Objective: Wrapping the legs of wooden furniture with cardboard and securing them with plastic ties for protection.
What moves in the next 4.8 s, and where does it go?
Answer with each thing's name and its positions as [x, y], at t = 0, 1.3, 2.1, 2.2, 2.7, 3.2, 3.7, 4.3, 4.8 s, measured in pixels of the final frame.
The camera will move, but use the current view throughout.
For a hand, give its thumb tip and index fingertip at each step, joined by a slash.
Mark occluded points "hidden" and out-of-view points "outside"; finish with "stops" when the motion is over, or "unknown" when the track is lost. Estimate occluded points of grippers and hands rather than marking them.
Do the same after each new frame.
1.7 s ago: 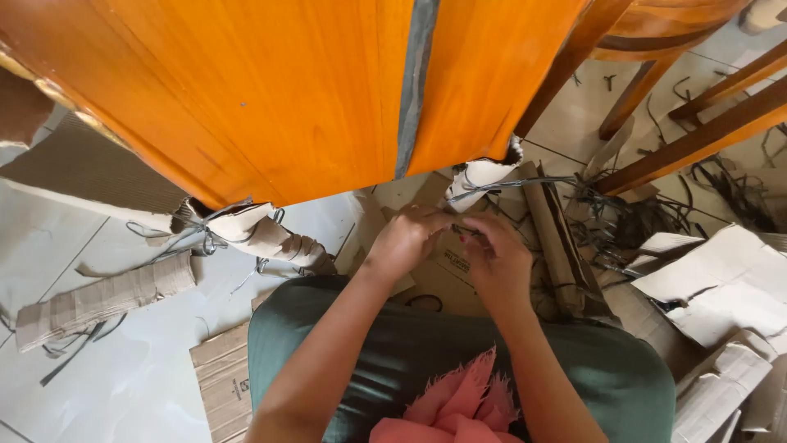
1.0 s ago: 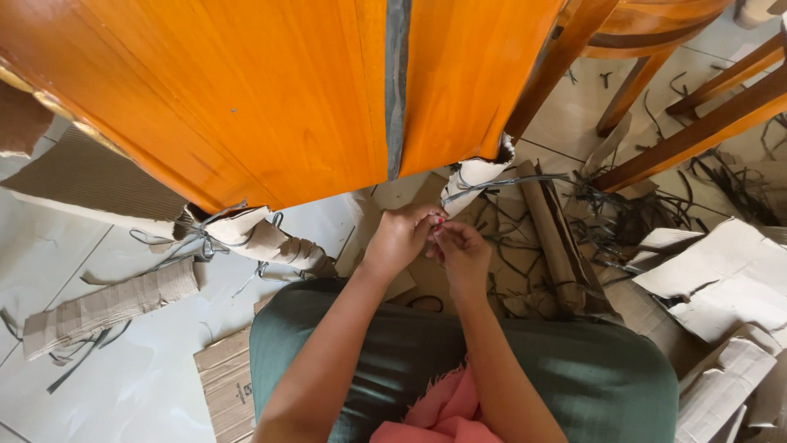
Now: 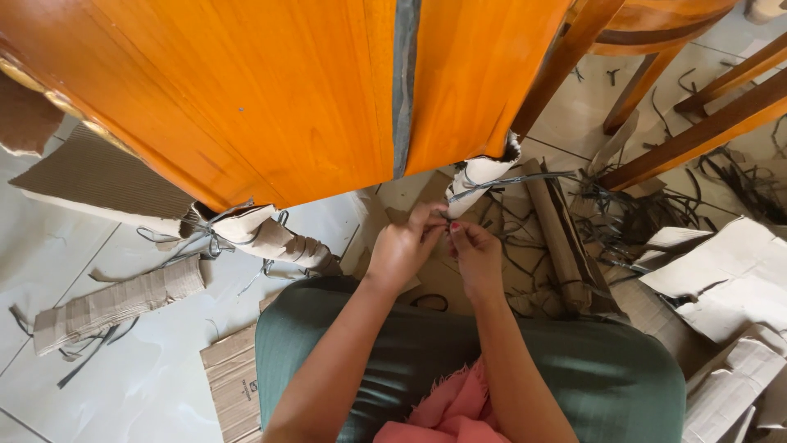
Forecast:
grey plastic tie: hidden hidden [484, 246] [487, 263] [503, 260] [476, 263] [483, 240] [443, 239] [431, 240]
left hand: [439, 228]/[435, 214] [453, 303]/[449, 289] [472, 278]/[464, 266] [465, 276]/[461, 268] [505, 282]/[502, 272] [445, 254]/[444, 250] [446, 237]/[421, 220] [436, 235]/[424, 222] [442, 233]/[432, 219]
right hand: [457, 226]/[447, 230] [496, 264]/[493, 259] [511, 242]/[511, 238] [516, 242]/[514, 238] [529, 234]/[526, 241] [499, 277]/[496, 273] [536, 254]/[534, 252] [457, 233]/[454, 229] [431, 239]/[433, 242]

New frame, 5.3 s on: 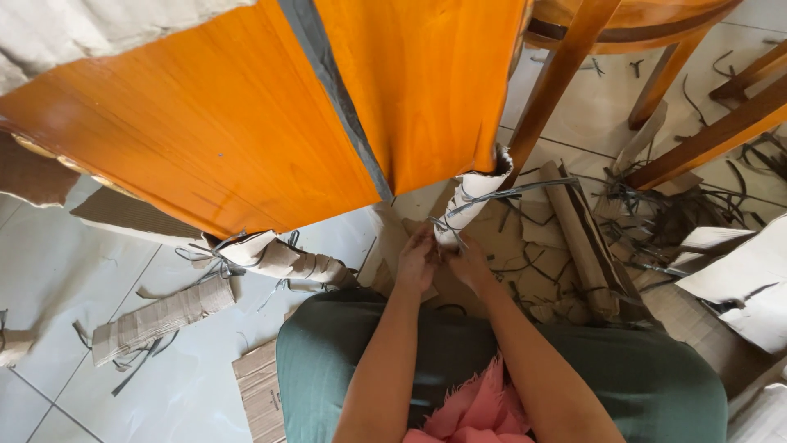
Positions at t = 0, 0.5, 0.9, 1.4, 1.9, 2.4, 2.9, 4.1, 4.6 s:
grey plastic tie: [443, 252] [425, 256] [435, 266] [454, 265] [457, 260] [452, 254] [465, 251] [441, 259] [440, 259]
left hand: [430, 238]/[427, 226] [424, 256]/[435, 255] [430, 278]/[434, 279] [443, 264]/[448, 267] [455, 252]/[462, 247] [449, 252]/[458, 245] [445, 253]/[444, 241] [444, 257]/[437, 253] [443, 258]/[443, 255]
right hand: [443, 253]/[444, 244] [445, 258]/[450, 269] [448, 259]/[453, 265] [454, 270]/[457, 271] [466, 276]/[461, 266] [464, 269]/[459, 261] [464, 252]/[464, 250] [452, 249]/[457, 250] [445, 251]/[460, 248]

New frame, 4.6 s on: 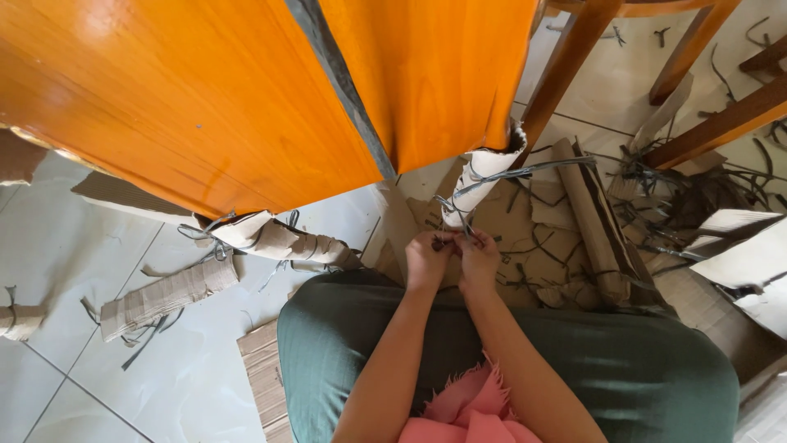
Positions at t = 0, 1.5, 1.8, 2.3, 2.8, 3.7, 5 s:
grey plastic tie: [450, 242] [455, 238] [452, 235] [459, 240] [458, 241] [465, 248] [465, 251]
left hand: [454, 242]/[454, 239] [432, 238]/[442, 232] [437, 239]/[444, 234] [449, 243]/[451, 238] [451, 237]/[450, 236] [460, 236]/[455, 235] [462, 233]/[460, 235]
right hand: [455, 234]/[471, 231] [475, 252]/[479, 264] [478, 229]/[469, 226] [472, 238]/[469, 241] [463, 240]/[467, 239] [464, 261]/[460, 260] [460, 270]/[466, 277]

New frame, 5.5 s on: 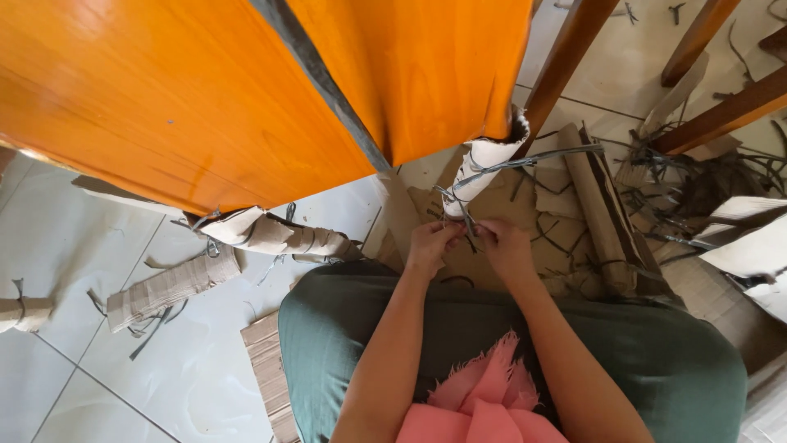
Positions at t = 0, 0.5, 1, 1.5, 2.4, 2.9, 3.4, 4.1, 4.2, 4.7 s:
corrugated cardboard strip: [401, 219] [401, 219] [401, 219] [401, 219] [401, 219] [401, 219] [401, 219] [401, 219] [401, 219] [413, 231]
left hand: [462, 225]/[460, 227] [463, 224]/[455, 223] [460, 225]/[452, 227] [459, 228]/[452, 230] [453, 232]/[451, 236] [455, 235]/[448, 231] [456, 234]/[452, 230] [447, 224]/[454, 233] [448, 224]/[452, 232] [445, 287]/[423, 249]
right hand: [480, 226]/[477, 222] [457, 241]/[461, 235] [470, 232]/[467, 228] [466, 233]/[463, 228] [473, 226]/[462, 231] [470, 227]/[462, 230] [471, 227]/[463, 229] [475, 216]/[478, 224] [474, 219]/[475, 224] [454, 286]/[455, 279]

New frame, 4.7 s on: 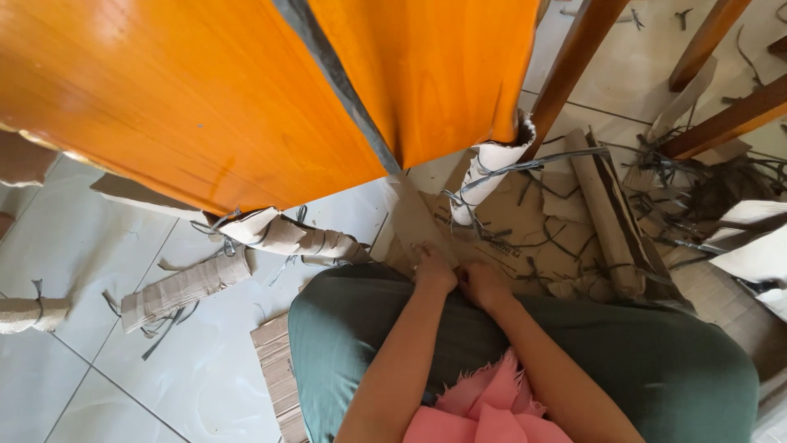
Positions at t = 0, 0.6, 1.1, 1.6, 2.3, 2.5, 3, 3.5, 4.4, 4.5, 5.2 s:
orange wooden chair with wrapped legs: [295, 105] [295, 105] [295, 105] [295, 105] [295, 105] [323, 71] [320, 47] [245, 8] [132, 29] [133, 32] [141, 19]
black-handled scissors: [472, 278] [485, 275] [491, 283] [487, 283] hidden hidden hidden hidden hidden hidden hidden
left hand: [449, 283]/[427, 246] [466, 275]/[467, 282] [445, 270]/[464, 245] [463, 283]/[460, 254] [327, 248]/[294, 260] [334, 218]/[314, 217] [316, 211]/[291, 203] [275, 191]/[266, 193] [232, 197]/[226, 210] [229, 194]/[225, 213] [213, 181]/[204, 188]
right hand: [458, 282]/[459, 276] [499, 270]/[495, 265] [507, 273]/[510, 265] [499, 262]/[505, 254] [448, 194]/[458, 183] [443, 178]/[460, 176] [443, 176]/[461, 177] [407, 179]/[443, 150] [365, 161]/[375, 161] [364, 159]/[373, 163] [365, 155]/[377, 150]

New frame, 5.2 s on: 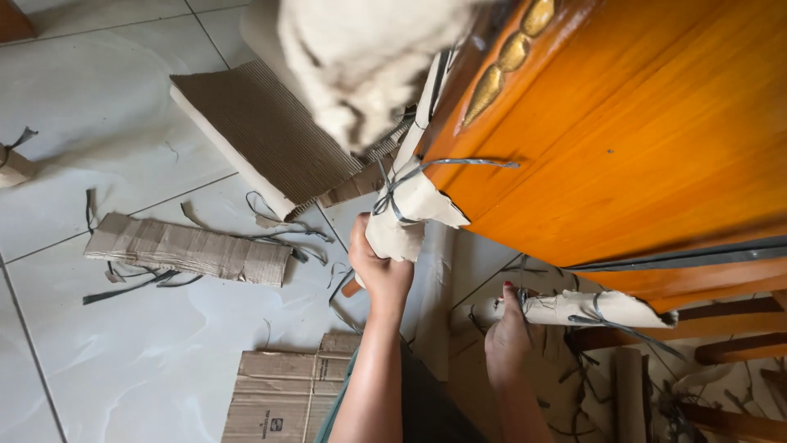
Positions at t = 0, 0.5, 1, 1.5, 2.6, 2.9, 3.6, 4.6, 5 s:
orange wooden chair with wrapped legs: [615, 148] [615, 131] [596, 134] [592, 123] [532, 150] stops
corrugated cardboard strip: [433, 308] [433, 308] [433, 308] [433, 308] [433, 308] [418, 257] [537, 352] [504, 391] [488, 388]
left hand: [404, 233]/[389, 232] [385, 221]/[373, 221] [371, 226]/[358, 199] [382, 231]/[340, 205] [483, 376]/[466, 361] [481, 378]/[498, 349] [614, 432]/[611, 424] outside outside
right hand: [512, 285]/[520, 285] [498, 283]/[508, 287] [487, 279]/[498, 283] [480, 271]/[494, 278] [388, 364]/[399, 362] [436, 359]/[442, 349] outside [582, 442]/[582, 442] outside

